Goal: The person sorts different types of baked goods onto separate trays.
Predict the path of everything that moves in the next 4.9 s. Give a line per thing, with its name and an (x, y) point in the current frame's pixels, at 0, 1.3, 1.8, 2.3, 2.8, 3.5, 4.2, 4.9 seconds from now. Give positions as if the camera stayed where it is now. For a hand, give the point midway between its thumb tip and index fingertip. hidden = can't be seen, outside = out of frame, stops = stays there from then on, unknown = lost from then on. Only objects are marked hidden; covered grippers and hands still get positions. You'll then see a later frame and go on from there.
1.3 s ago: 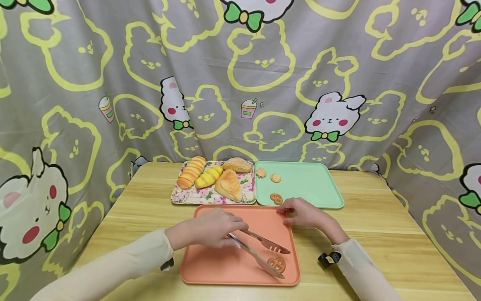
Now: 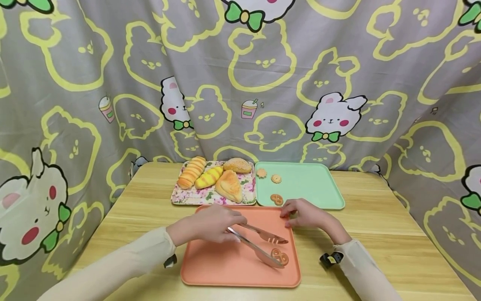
metal tongs: (256, 240) (256, 237) (252, 224) (252, 222) (253, 225) (251, 224) (247, 211) (253, 177)
brown pretzel cookie: (280, 257) (277, 249) (273, 237) (273, 238) (274, 238) (270, 233) (270, 219) (272, 181)
left hand: (243, 235) (243, 234) (239, 222) (241, 220) (244, 223) (240, 223) (238, 210) (243, 179)

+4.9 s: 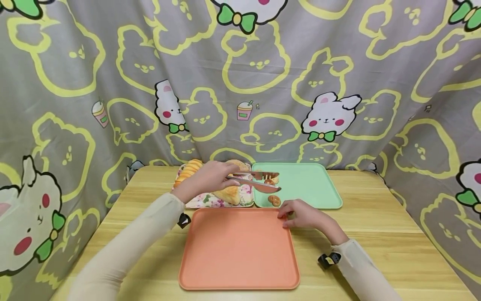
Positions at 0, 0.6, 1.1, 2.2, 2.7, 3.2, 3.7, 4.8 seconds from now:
metal tongs: (250, 179) (251, 177) (251, 180) (237, 171) (201, 162) (167, 157) (155, 163) (158, 182)
left hand: (239, 181) (243, 178) (242, 181) (228, 174) (191, 169) (157, 167) (144, 175) (147, 194)

